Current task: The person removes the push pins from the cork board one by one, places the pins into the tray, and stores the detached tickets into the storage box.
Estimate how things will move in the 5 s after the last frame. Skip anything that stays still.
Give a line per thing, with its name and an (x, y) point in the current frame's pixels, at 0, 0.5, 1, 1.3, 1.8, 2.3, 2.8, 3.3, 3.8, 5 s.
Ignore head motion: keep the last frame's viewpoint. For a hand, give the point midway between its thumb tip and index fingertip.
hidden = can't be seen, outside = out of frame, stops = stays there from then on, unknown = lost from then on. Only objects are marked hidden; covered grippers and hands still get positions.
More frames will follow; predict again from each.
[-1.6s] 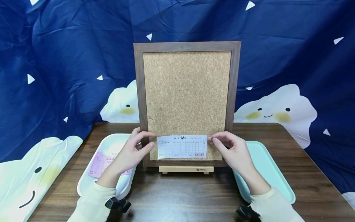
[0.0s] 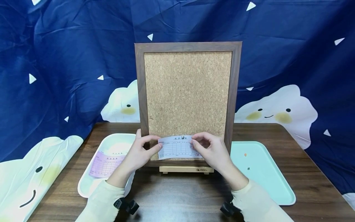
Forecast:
right hand: (196, 140) (193, 140) (190, 140) stops

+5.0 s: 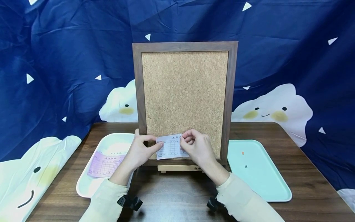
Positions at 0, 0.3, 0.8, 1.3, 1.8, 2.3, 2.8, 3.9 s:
white paper ticket: (179, 146) (179, 146) (178, 145) (175, 145) (171, 144) (166, 144) (162, 143) (156, 144)
black push pin: hidden hidden hidden hidden hidden hidden (193, 142) (201, 143)
left hand: (166, 143) (166, 143) (164, 143) (161, 141) (157, 141) (152, 140) (147, 142) (141, 141)
right hand: (187, 139) (187, 140) (189, 139) (192, 139) (193, 139) (197, 138) (200, 140) (207, 140)

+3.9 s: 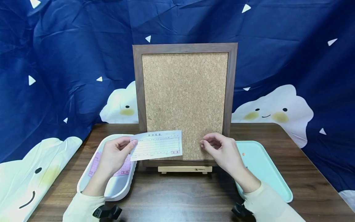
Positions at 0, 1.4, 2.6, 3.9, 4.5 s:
white paper ticket: (156, 145) (143, 146) (131, 149) (115, 157) (108, 162)
black push pin: (201, 144) (218, 144) (238, 152) (253, 158) (256, 162)
left hand: (141, 142) (128, 142) (115, 145) (98, 152) (91, 156)
right hand: (207, 141) (223, 142) (245, 150) (259, 157) (262, 162)

